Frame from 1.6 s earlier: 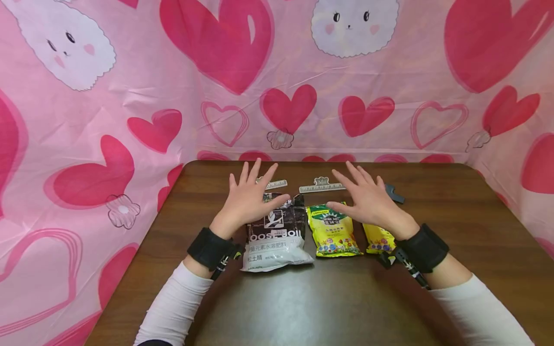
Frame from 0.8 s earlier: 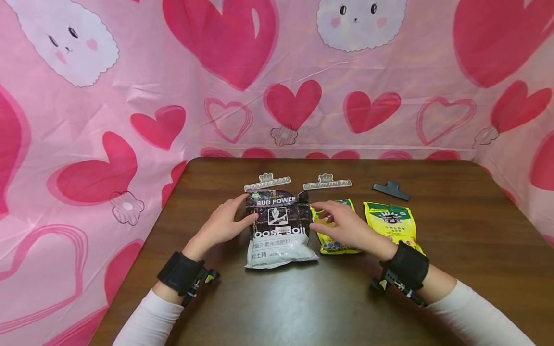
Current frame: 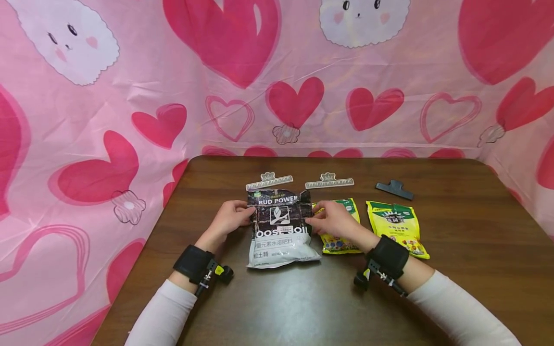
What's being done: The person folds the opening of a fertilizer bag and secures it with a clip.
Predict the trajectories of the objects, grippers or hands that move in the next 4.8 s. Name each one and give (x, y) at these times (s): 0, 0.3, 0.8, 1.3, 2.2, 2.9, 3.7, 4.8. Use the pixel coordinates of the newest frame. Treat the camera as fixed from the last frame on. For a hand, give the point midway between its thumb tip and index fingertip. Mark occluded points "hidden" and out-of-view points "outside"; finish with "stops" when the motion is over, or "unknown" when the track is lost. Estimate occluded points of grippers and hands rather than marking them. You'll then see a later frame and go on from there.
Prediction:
black and white fertilizer bag: (280, 228) (281, 228) (281, 227) (280, 220) (277, 206) (277, 208) (277, 210) (277, 218)
left hand: (247, 208) (247, 206) (247, 203) (246, 193) (240, 184) (234, 188) (247, 194) (248, 201)
right hand: (305, 218) (304, 219) (303, 219) (303, 215) (305, 202) stops

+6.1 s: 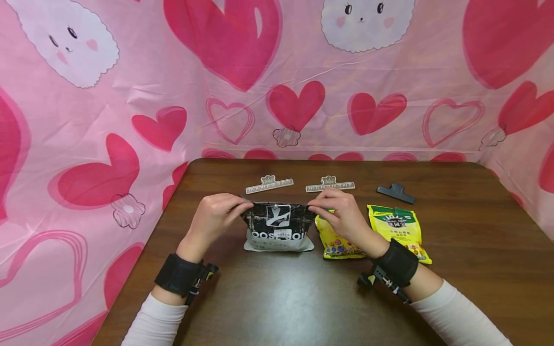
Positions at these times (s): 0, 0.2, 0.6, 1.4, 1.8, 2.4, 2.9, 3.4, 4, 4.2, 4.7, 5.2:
left hand: (246, 208) (245, 210) (246, 207) (261, 205) (268, 207) (269, 210) (269, 211) (268, 211) (267, 211) (267, 213) (261, 215) (260, 215)
right hand: (306, 210) (306, 210) (305, 210) (294, 208) (278, 210) (273, 209) (273, 211) (274, 212) (280, 213) (279, 214) (287, 215) (288, 217)

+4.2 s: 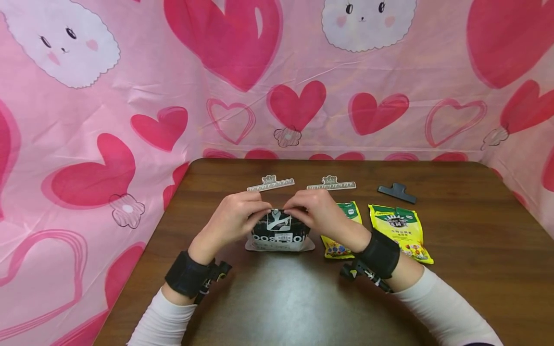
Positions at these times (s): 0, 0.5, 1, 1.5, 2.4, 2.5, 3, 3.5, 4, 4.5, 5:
left hand: (267, 212) (262, 215) (260, 214) (258, 214) (255, 212) (255, 212) (248, 211) (248, 210) (249, 211) (245, 184) (258, 167)
right hand: (280, 213) (288, 215) (289, 217) (294, 217) (299, 215) (300, 215) (306, 216) (307, 216) (307, 217) stops

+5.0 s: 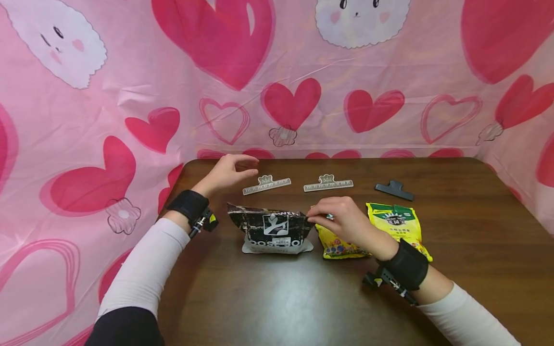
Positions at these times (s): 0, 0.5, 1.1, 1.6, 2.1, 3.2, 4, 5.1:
white ruler-style bag clip: (267, 184) (267, 184) (268, 181) (268, 180) (261, 182) (265, 168) (260, 175) (257, 195)
left hand: (254, 167) (260, 174) (264, 181) (265, 180) (259, 177) (258, 171) (256, 176) (257, 199)

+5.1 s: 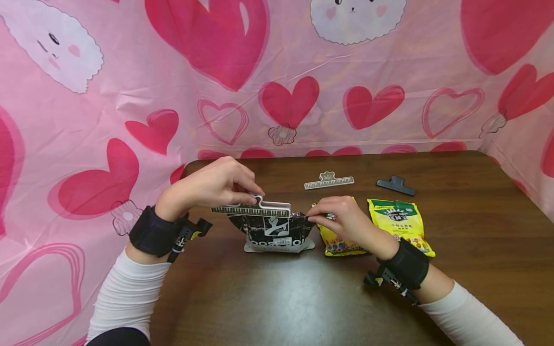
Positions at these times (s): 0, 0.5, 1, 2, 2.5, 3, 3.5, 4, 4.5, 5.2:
white ruler-style bag clip: (252, 208) (258, 209) (265, 210) (262, 212) (270, 212) (277, 211) stops
left hand: (256, 203) (261, 207) (268, 209) (269, 208) (276, 209) (282, 210) (282, 209) (282, 210) (270, 214) (245, 216)

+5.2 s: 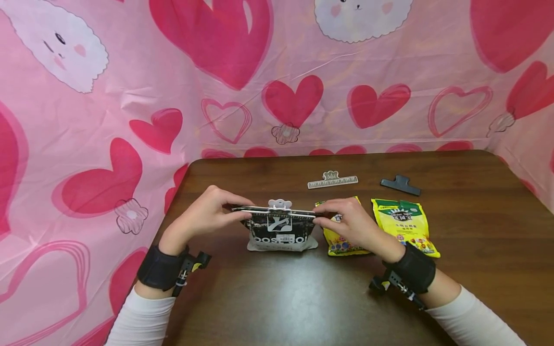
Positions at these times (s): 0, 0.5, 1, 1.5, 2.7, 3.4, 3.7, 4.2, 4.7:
black and white fertilizer bag: (281, 232) (271, 230) (262, 226) (259, 223) stops
white ruler-style bag clip: (278, 210) (268, 203) (261, 195) (258, 193) (259, 195) (251, 199) stops
left hand: (248, 216) (238, 206) (232, 195) (230, 195) (230, 198) (280, 188) (306, 199) (317, 209) (317, 207)
right hand: (310, 220) (297, 214) (284, 201) (277, 199) (279, 200) (314, 190) (345, 196) (362, 205) (358, 207)

